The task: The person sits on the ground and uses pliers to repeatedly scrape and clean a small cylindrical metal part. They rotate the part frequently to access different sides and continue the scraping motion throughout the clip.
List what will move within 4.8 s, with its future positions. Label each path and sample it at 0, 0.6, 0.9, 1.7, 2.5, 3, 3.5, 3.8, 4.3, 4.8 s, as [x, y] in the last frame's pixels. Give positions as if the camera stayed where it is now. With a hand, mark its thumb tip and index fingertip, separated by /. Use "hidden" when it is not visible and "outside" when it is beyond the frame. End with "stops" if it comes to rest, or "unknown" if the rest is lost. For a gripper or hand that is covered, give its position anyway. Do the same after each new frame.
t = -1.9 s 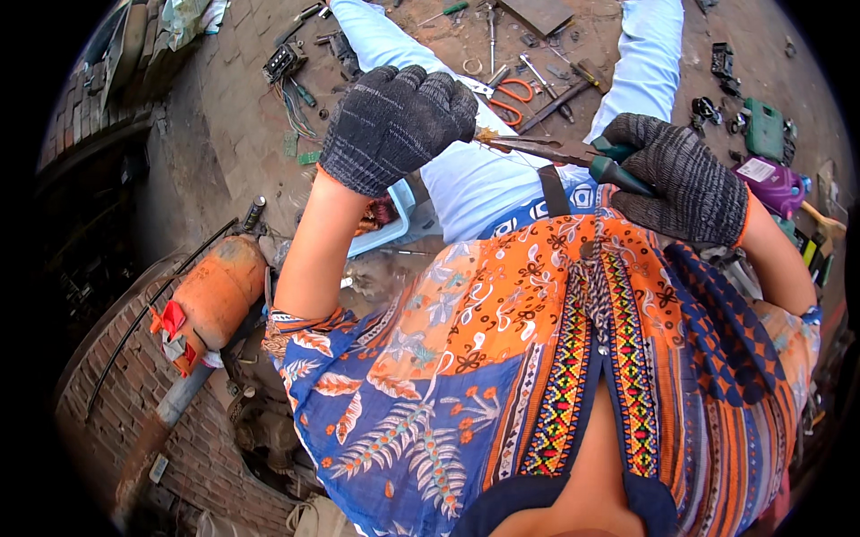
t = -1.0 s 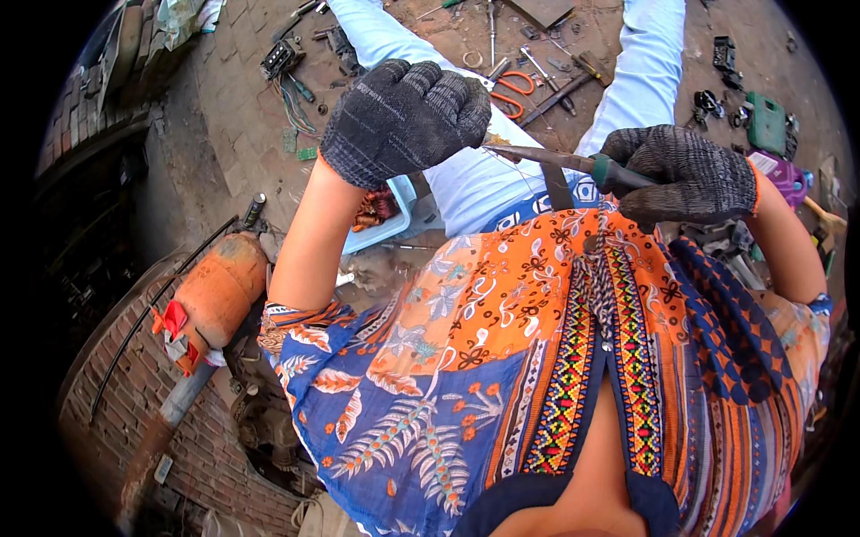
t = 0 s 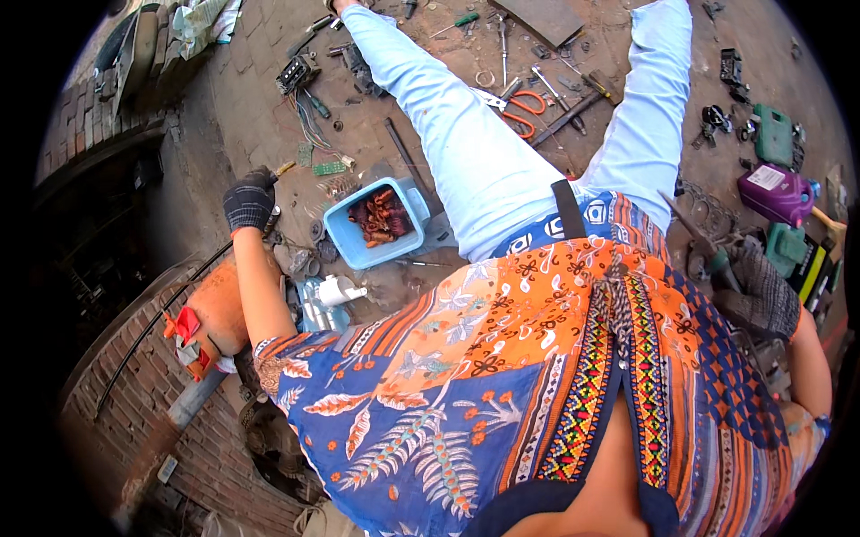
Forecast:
green-handled long-nose pliers: [711, 251] [573, 176] [568, 177] [622, 134] [601, 160] [594, 165] [592, 172] [595, 175] [597, 177] [621, 249]
small cylindrical metal part with brass tip: [275, 175] [420, 127] [441, 128] [440, 115] [464, 119] [474, 126] [478, 125] [479, 130] [479, 126] [485, 204]
left hand: [272, 173]/[268, 168] [397, 124]/[388, 101] [415, 117]/[408, 95] [417, 128]/[417, 106] [430, 128]/[437, 102] [443, 125]/[447, 105] [447, 128]/[454, 103] [450, 133]/[457, 108] [454, 127]/[459, 103] [463, 199]/[474, 173]
right hand: [713, 298]/[718, 289] [609, 227]/[592, 186] [607, 228]/[598, 193] [646, 184]/[633, 160] [632, 211]/[629, 182] [625, 215]/[650, 210] [637, 211]/[631, 213] [647, 205]/[633, 217] [639, 199]/[657, 229] [652, 290]/[646, 279]

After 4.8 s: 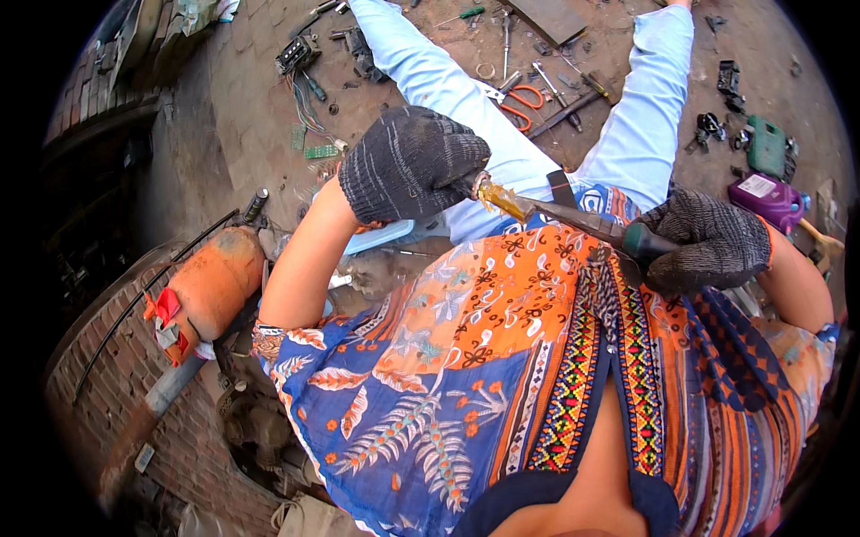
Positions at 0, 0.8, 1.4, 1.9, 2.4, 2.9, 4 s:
green-handled long-nose pliers: [617, 235] [634, 233] [638, 225] [661, 208] [690, 87] [617, 61] [512, 184]
small cylindrical metal part with brass tip: [481, 187] [424, 139] [374, 116] [393, 96] [440, 81] [566, 91] [390, 20]
left hand: [458, 181]/[471, 156] [410, 130]/[411, 113] [365, 104]/[360, 95] [388, 105]/[386, 86] [456, 104]/[457, 103] [543, 85]/[593, 126] [349, 15]/[354, 2]
right hand: [648, 276]/[640, 267] [657, 275]/[652, 264] [667, 274]/[679, 270] [684, 263]/[693, 254] [685, 124]/[672, 115] [602, 104]/[589, 91] [542, 233]/[520, 220]

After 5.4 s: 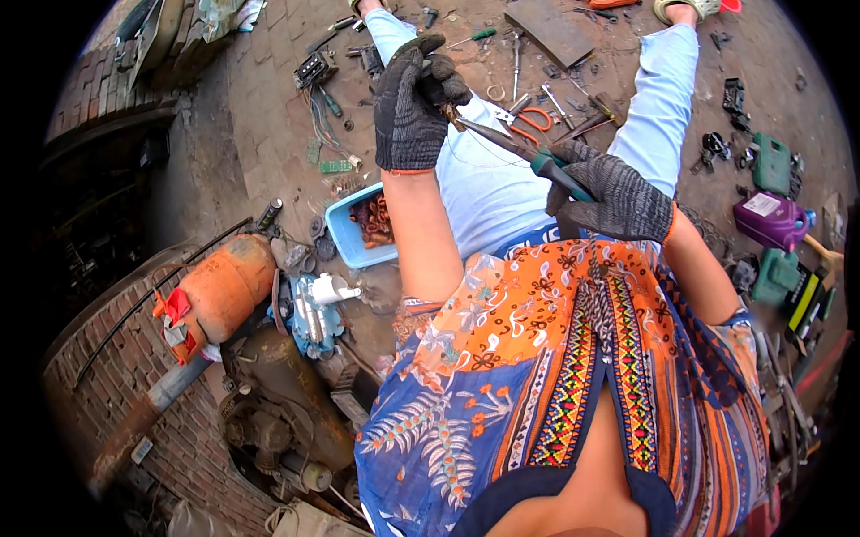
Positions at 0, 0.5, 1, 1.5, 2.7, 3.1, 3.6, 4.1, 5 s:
green-handled long-nose pliers: [533, 157] [532, 156] [533, 173] [549, 156] [540, 160] [543, 167] [556, 177] [545, 159] [540, 157]
small cylindrical metal part with brass tip: [445, 107] [450, 109] [474, 117] [497, 98] [477, 95] [494, 104] [496, 115] [513, 115] [445, 104]
left hand: [409, 56]/[440, 40] [420, 61]/[457, 47] [460, 62]/[471, 63] [472, 49]/[482, 51] [463, 50]/[466, 44] [471, 53]/[483, 58] [482, 63]/[494, 69] [495, 69]/[497, 78] [412, 48]/[436, 51]
right hand: [566, 210]/[562, 205] [562, 205]/[545, 192] [548, 216]/[546, 227] [555, 207]/[554, 205] [558, 202]/[551, 204] [560, 232]/[557, 231] [576, 237]/[565, 235] [545, 212]/[545, 197] [565, 210]/[570, 210]

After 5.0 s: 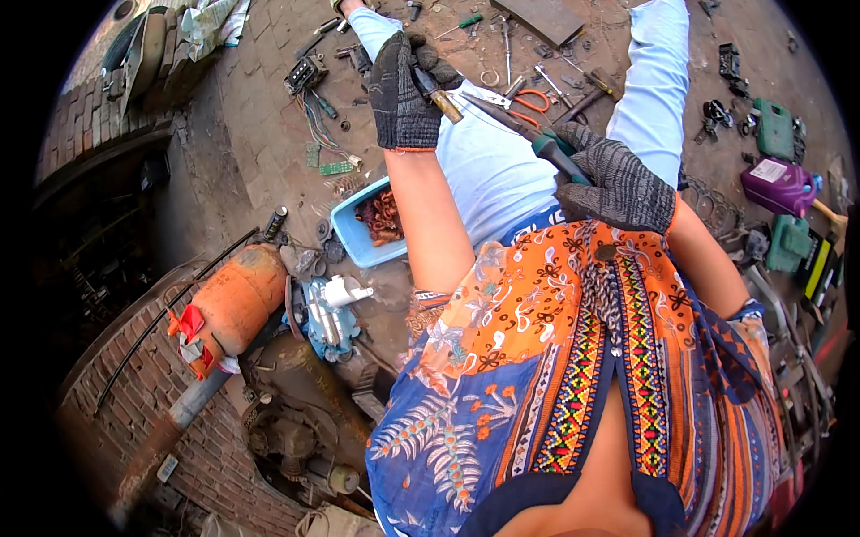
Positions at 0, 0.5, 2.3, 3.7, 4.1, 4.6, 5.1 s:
green-handled long-nose pliers: [536, 138] [532, 149] [536, 163] [522, 153] [554, 273] [567, 117] [525, 103]
small cylindrical metal part with brass tip: [434, 93] [439, 98] [438, 111] [453, 124] [338, 129] [403, 133] [490, 138]
left hand: [394, 40]/[418, 41] [409, 38]/[443, 35] [411, 37]/[435, 43] [433, 44]/[462, 50] [316, 93]/[332, 94] [363, 80]/[378, 85] [408, 86]/[448, 77]
right hand: [566, 191]/[572, 191] [560, 201]/[555, 176] [572, 216]/[540, 208] [543, 186]/[538, 190] [575, 276]/[579, 261] [574, 159]/[577, 154] [516, 172]/[525, 146]

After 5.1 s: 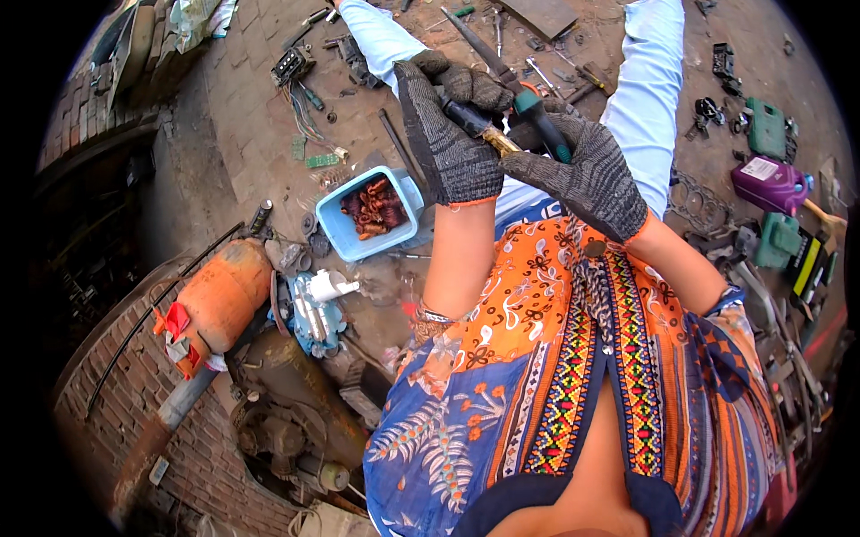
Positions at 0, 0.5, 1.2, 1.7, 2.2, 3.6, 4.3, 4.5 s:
green-handled long-nose pliers: [520, 93] [576, 86] [593, 127] [576, 156] [571, 153] [586, 176] [692, 217] [655, 188]
small cylindrical metal part with brass tip: [484, 129] [522, 119] [483, 92] [477, 87] [476, 86] [510, 118] [283, 139] [313, 127]
left hand: [399, 74]/[440, 65] [478, 90]/[471, 54] [481, 119]/[447, 90] [470, 115]/[447, 88] [468, 112]/[447, 88] [509, 121]/[505, 112] [315, 169]/[321, 167] [339, 134]/[344, 133]
right hand: [511, 164]/[520, 138] [547, 156]/[555, 121] [594, 177]/[590, 155] [580, 203]/[585, 178] [576, 200]/[582, 175] [605, 213]/[603, 225] [688, 257]/[695, 253] [673, 230]/[674, 219]

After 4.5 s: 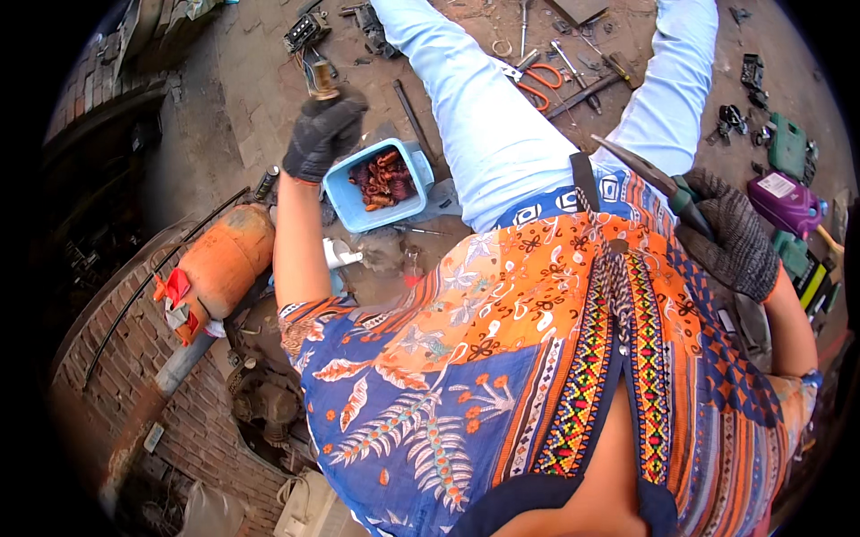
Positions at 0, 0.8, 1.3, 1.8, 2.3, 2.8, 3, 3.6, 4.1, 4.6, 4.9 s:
green-handled long-nose pliers: [675, 193] [611, 170] [608, 180] [612, 179] [614, 181] [617, 183] [613, 180] [630, 141] [616, 116] [607, 113] [588, 135]
small cylindrical metal part with brass tip: [324, 94] [500, 121] [495, 115] [505, 126] [497, 143] [510, 154] [513, 151] [492, 81] [480, 15] [494, 39] [509, 50]
left hand: [352, 102]/[356, 101] [529, 156]/[519, 138] [526, 148]/[521, 138] [531, 170]/[543, 162] [536, 175]/[545, 144] [539, 167]/[549, 144] [535, 160]/[548, 138] [503, 86]/[502, 97] outside/[478, 9] [491, 34]/[488, 33] [518, 58]/[519, 67]
right hand: [687, 239]/[690, 227] [637, 223]/[631, 200] [632, 242]/[631, 212] [635, 237]/[641, 214] [634, 241]/[634, 202] [636, 238]/[637, 206] [637, 233]/[640, 205] [637, 185]/[638, 175] [622, 89]/[613, 98] [611, 85]/[607, 91] [588, 107]/[580, 117]

